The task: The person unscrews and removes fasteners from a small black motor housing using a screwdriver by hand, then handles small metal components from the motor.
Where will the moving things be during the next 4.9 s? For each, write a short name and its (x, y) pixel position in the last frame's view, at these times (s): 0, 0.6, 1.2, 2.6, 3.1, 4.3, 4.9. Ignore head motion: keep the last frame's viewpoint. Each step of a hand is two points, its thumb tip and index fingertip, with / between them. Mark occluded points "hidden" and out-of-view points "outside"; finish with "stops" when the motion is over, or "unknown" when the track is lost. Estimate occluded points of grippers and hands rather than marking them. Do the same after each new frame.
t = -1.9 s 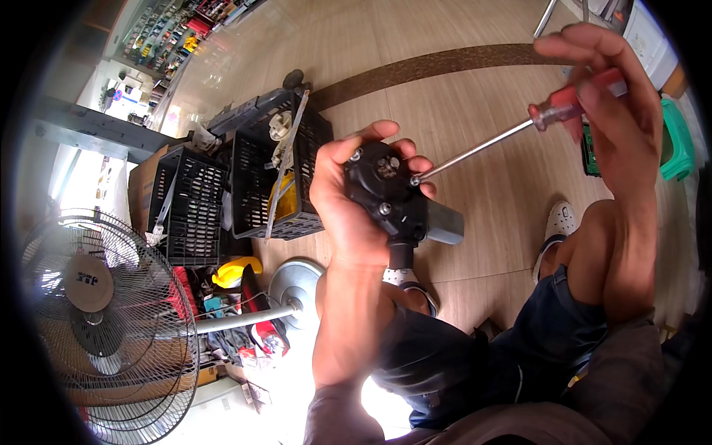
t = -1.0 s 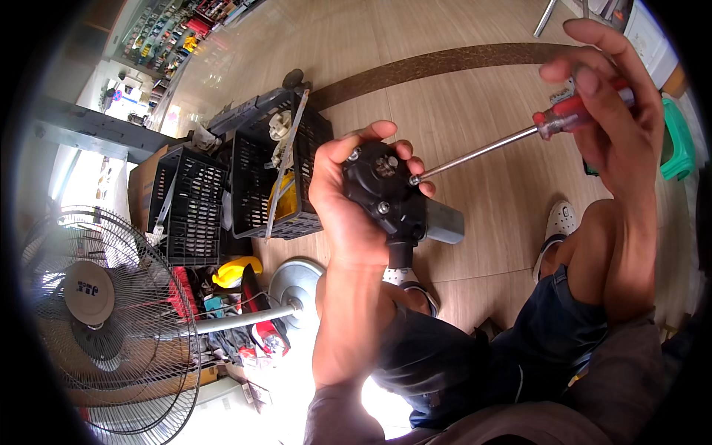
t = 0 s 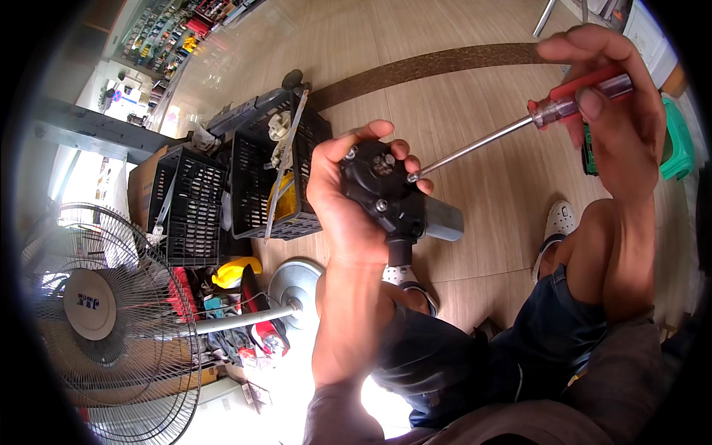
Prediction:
red-handled screwdriver: (538, 116) (538, 121) (548, 127) (529, 126) (530, 127) (526, 121) (526, 119)
left hand: (336, 137)/(384, 128) (336, 139)/(383, 129) (334, 135)/(383, 124) (347, 130)/(391, 124) (347, 127)/(391, 121) (343, 127)/(387, 119) (341, 128)/(385, 121)
right hand: (591, 70)/(567, 30) (585, 79)/(562, 42) (622, 86)/(586, 45) (601, 86)/(562, 54) (591, 64)/(557, 43) (583, 62)/(548, 37) (592, 75)/(554, 31)

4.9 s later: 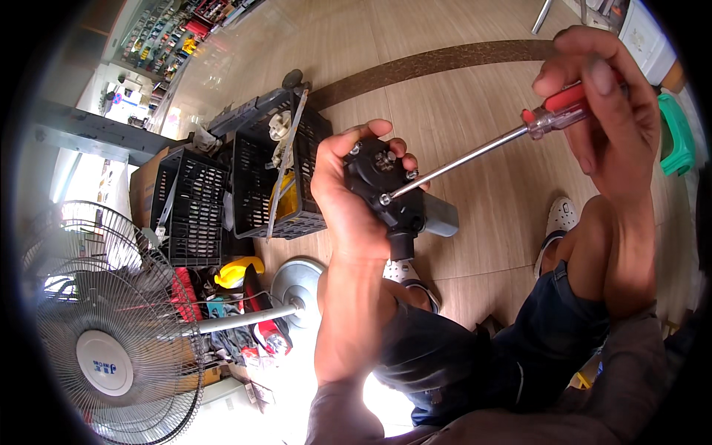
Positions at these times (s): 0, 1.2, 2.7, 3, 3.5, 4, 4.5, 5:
black motor with grey metal body: (389, 191) (393, 191) (432, 223) (427, 220) stops
red-handled screwdriver: (531, 127) hidden hidden (475, 214) (481, 219) (477, 218) (480, 221) (472, 214)
left hand: (338, 134)/(384, 126) (344, 128)/(377, 127) (409, 161)/(430, 161) (403, 158)/(430, 161) (401, 163)/(427, 169) (400, 162)/(434, 167) stops
right hand: (601, 82)/(561, 34) (389, 198)/(405, 185) (437, 210)/(449, 204) (437, 224)/(443, 214) (443, 230)/(442, 217) (446, 232)/(444, 219) (448, 236)/(444, 225) (442, 235)/(448, 223)

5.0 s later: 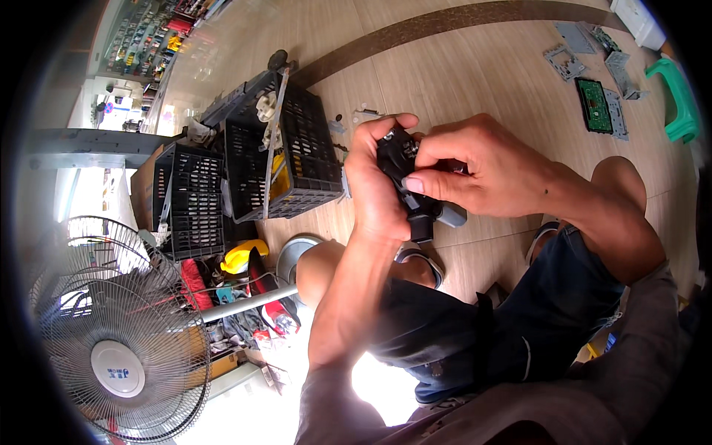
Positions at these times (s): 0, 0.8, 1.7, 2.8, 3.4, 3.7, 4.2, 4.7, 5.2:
black motor with grey metal body: (406, 181) (403, 184) (400, 184) (404, 188) (403, 194) (393, 201) (397, 214) (386, 211) (385, 207)
red-handled screwdriver: (456, 167) (462, 170) (464, 168) (469, 178) (468, 188) (463, 193) (455, 200) (446, 207) (439, 205)
left hand: (379, 118)/(411, 118) (365, 118)/(404, 118) (366, 119)/(390, 120) (370, 121)/(401, 119) (370, 127)/(402, 124) (362, 140)/(393, 134) (373, 147)/(410, 143) (354, 145)/(390, 141) (350, 149)/(387, 143)
right hand: (425, 190)/(431, 178) (427, 182)/(415, 174) (425, 184)/(411, 170) (425, 190)/(414, 179) (423, 195)/(422, 186) (410, 213)/(410, 196) (402, 209)/(431, 221) (402, 215)/(399, 210) (398, 221)/(415, 210)

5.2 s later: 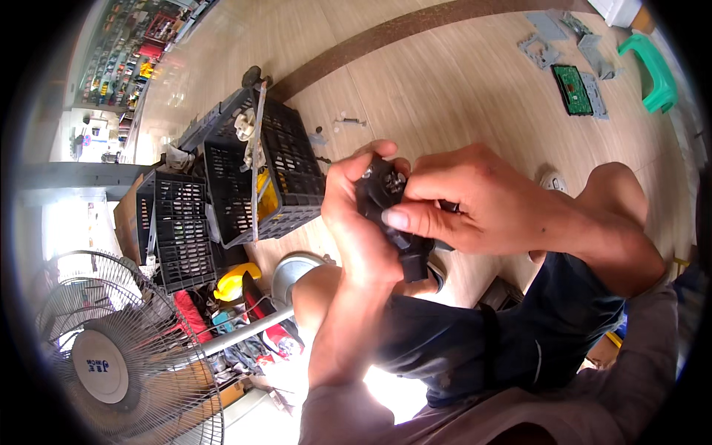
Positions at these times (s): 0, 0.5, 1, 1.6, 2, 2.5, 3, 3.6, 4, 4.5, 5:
black motor with grey metal body: (390, 215) (399, 215) (407, 205) (398, 214) stops
red-handled screwdriver: (448, 206) (461, 208) (484, 160) (463, 177) (464, 180) (464, 180) (473, 186) (461, 182) (472, 184) (473, 189) (464, 182)
left hand: (347, 158)/(385, 148) (353, 156)/(392, 147) (351, 154)/(398, 136) (346, 164)/(390, 140) (345, 164)/(395, 136) (355, 159)/(405, 136) (335, 163)/(395, 132) (340, 166)/(391, 131) (343, 163)/(395, 128) (342, 165)/(398, 128) (339, 165)/(388, 127)
right hand: (409, 227)/(423, 214) (422, 221)/(434, 212) (450, 182)/(444, 173) (432, 195)/(423, 183) (429, 201)/(423, 187) (436, 195)/(439, 186) (437, 196)/(431, 188) (437, 201)/(436, 192) (438, 195)/(427, 183) stops

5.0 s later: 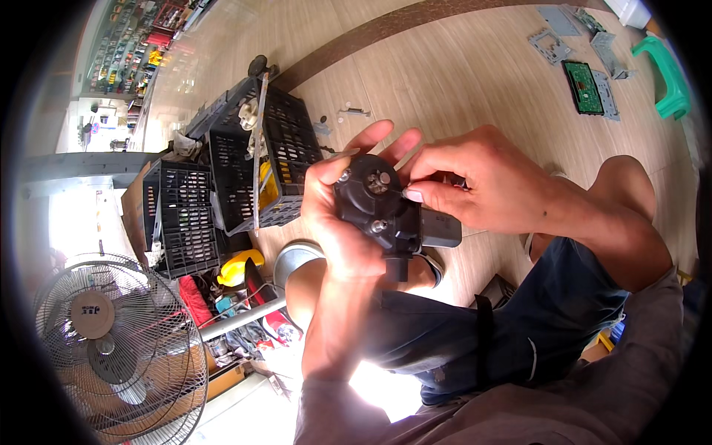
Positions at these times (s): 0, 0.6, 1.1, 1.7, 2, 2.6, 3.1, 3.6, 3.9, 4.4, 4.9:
black motor with grey metal body: (385, 209) (382, 208) (386, 208) (389, 208) (389, 209) (391, 211) (393, 211) (419, 225) (428, 223) (414, 236) (404, 210)
red-handled screwdriver: (455, 180) (466, 183) (466, 190) (466, 185) (464, 186) (460, 169) (460, 184) (467, 172) (471, 173) (464, 172) (443, 140)
left hand: (322, 161)/(375, 122) (328, 156)/(386, 123) (326, 159)/(383, 120) (334, 156)/(391, 122) (331, 159)/(388, 123) (340, 158)/(395, 126) (338, 158)/(389, 125) (375, 154)/(425, 141) (391, 149)/(433, 139) (393, 148)/(431, 139) (373, 131)/(416, 135)
right hand: (426, 195)/(420, 184) (430, 188)/(418, 178) (430, 194)/(420, 184) (430, 194)/(429, 190) (427, 198)/(425, 189) (418, 182)/(434, 187) (432, 196)/(434, 187) (421, 183)/(417, 170) (425, 178)/(422, 169) (421, 176)/(422, 167) (392, 152)/(399, 142)

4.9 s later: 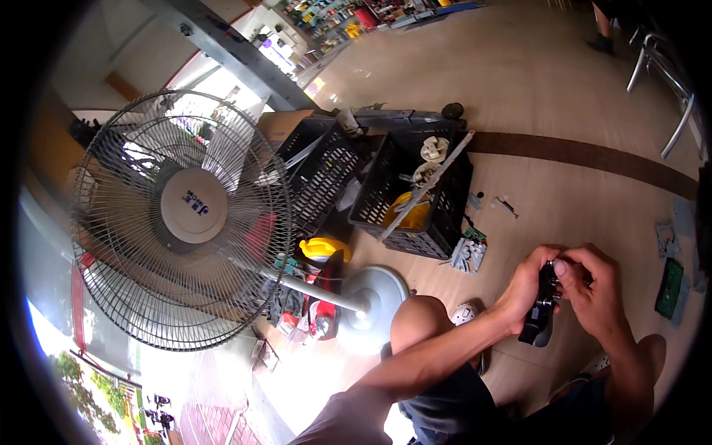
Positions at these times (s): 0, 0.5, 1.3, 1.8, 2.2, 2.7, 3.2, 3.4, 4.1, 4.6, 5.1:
black motor with grey metal body: (542, 305) (534, 280) (525, 253) (535, 285) (541, 316) (536, 325) (541, 329) stops
red-handled screwdriver: (585, 277) (569, 211) (545, 346) (525, 392) (531, 382) (536, 372) (540, 364) (552, 376) (564, 355) stops
left hand: (550, 244)/(567, 263) (538, 229)/(556, 247) (503, 204)/(534, 206) (488, 183)/(501, 175) (477, 191)/(505, 193) (413, 183)/(460, 181) (423, 182)/(457, 181) (434, 177)/(472, 174) outside/(490, 414) (342, 441)/(415, 304) (350, 374)/(403, 252)
right hand: (557, 266)/(561, 262) (547, 247)/(549, 247) (539, 283)/(545, 274) (534, 301)/(549, 304) (538, 331)/(545, 339) (531, 343)/(542, 348) (561, 337)/(568, 329) (562, 340)/(567, 335) (546, 345)/(558, 337) (546, 325)/(554, 325) (543, 263)/(548, 254)

